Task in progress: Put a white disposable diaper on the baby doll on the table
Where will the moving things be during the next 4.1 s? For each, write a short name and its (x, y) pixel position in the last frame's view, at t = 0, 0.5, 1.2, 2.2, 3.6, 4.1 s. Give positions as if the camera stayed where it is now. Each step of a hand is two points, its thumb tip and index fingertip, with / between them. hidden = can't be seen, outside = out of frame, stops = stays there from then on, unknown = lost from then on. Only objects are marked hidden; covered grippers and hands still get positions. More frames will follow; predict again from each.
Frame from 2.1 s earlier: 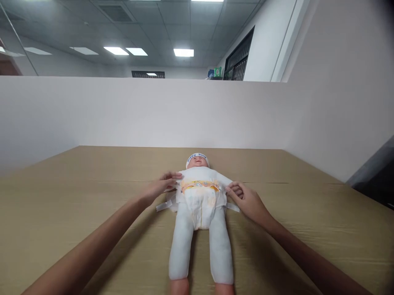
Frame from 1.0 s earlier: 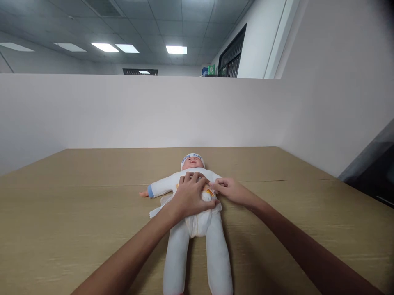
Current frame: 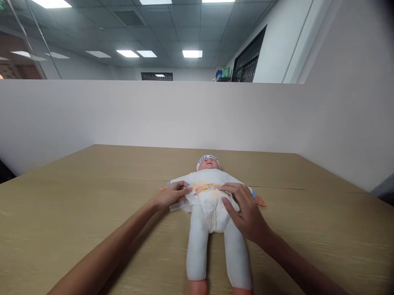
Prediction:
left hand: (195, 189)/(189, 194) (180, 200)/(173, 205) (203, 185)/(200, 185) (217, 228)/(205, 228) (211, 223)/(203, 217) (211, 217)/(206, 222)
right hand: (224, 200)/(219, 192) (196, 196)/(204, 195) (203, 185)/(207, 195) (224, 228)/(228, 237) (226, 228)/(225, 229) (225, 223)/(226, 228)

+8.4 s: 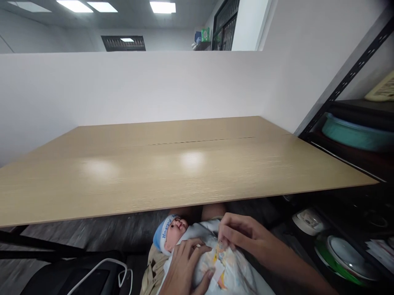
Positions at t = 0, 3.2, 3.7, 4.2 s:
baby doll in white outfit: (206, 258) (186, 251) (164, 258) (201, 233)
white disposable diaper: (227, 269) (216, 212) (216, 212) hidden
left hand: (211, 274)/(215, 252) (201, 237)/(211, 230) (183, 252)/(187, 223) (153, 252)/(150, 221)
right hand: (222, 232)/(223, 244) (214, 236)/(208, 215) (179, 249)/(173, 237) (223, 211)/(215, 192)

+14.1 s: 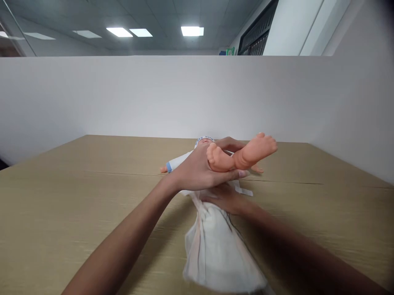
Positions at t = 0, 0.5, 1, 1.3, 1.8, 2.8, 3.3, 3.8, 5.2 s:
baby doll in white outfit: (206, 168) (212, 165) (214, 174) (211, 173) (211, 173) (213, 196) stops
white disposable diaper: (217, 238) (216, 221) (217, 221) (217, 221) (217, 221) (212, 175) (214, 204) (216, 209) (216, 207)
left hand: (252, 177)/(254, 156) (248, 192)/(253, 171) (203, 244)/(215, 220) (185, 254)/(206, 227) (185, 230)/(206, 228) (204, 156)/(203, 161) (200, 177)/(197, 180) (240, 189)/(236, 186) (190, 191)/(191, 183)
right hand: (203, 203)/(197, 183) (228, 196)/(223, 191) unknown

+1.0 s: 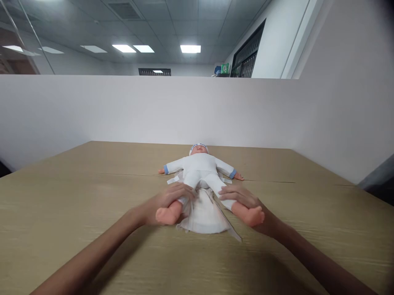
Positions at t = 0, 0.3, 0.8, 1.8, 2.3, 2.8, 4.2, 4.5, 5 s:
baby doll in white outfit: (200, 170) (200, 171) (200, 171) (201, 189) stops
white disposable diaper: (204, 209) (204, 209) (204, 209) (202, 174) (202, 196) (204, 201) (202, 196) (199, 201) (202, 203)
left hand: (189, 219)/(198, 202) (176, 232)/(194, 211) (177, 213)/(193, 211) (195, 158)/(195, 163) (190, 173)/(188, 177) (220, 181)/(218, 180) (182, 184)/(184, 179) (174, 195)/(169, 196) (191, 176)/(187, 185)

